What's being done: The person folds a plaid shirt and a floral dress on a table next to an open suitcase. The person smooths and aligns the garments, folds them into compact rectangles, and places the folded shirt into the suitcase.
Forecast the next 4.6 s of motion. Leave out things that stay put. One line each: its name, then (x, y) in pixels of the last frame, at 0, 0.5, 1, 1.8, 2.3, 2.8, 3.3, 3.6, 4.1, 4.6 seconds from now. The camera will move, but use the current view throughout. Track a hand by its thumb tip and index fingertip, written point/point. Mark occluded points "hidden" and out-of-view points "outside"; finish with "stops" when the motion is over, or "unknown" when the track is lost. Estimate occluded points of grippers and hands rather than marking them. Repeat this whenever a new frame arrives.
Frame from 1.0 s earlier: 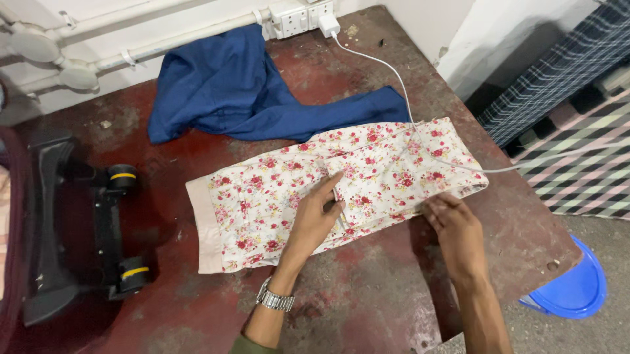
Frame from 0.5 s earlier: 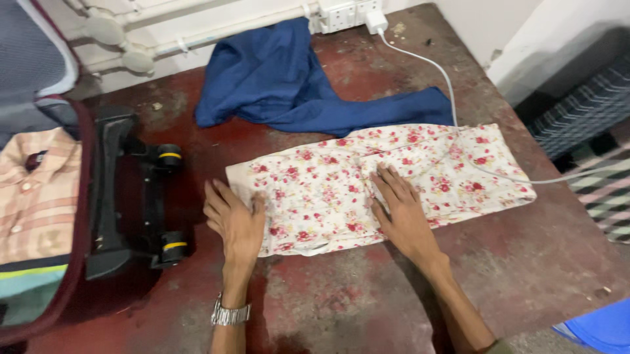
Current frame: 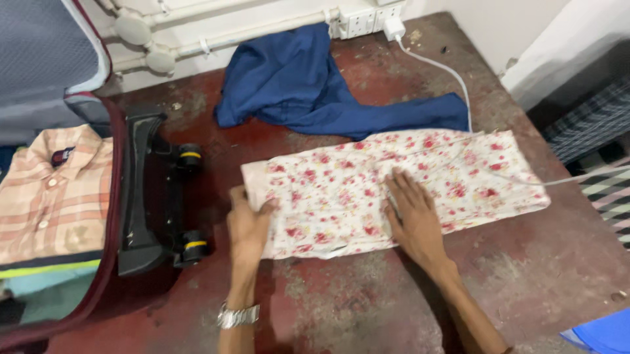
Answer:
white floral dress: (386, 194) (333, 214) (320, 213) (320, 213) (321, 211) (366, 191) (328, 206) (332, 203) (332, 202) (324, 206)
left hand: (267, 199)/(243, 189) (270, 203)/(250, 172) (367, 203)/(367, 178) (377, 199)/(378, 170) (392, 205)/(385, 175) (402, 195)/(397, 162) (432, 216)/(422, 176) (407, 233)/(411, 210) (399, 229)/(399, 234) (419, 254)/(410, 238)
right hand: (383, 205)/(384, 177) (392, 211)/(385, 177) (446, 187)/(457, 158) (453, 191)/(475, 160) (445, 214)/(441, 172) (499, 184)/(506, 134) (418, 210)/(405, 151) (368, 216)/(356, 167) (396, 170)/(389, 149) (385, 186)/(391, 156)

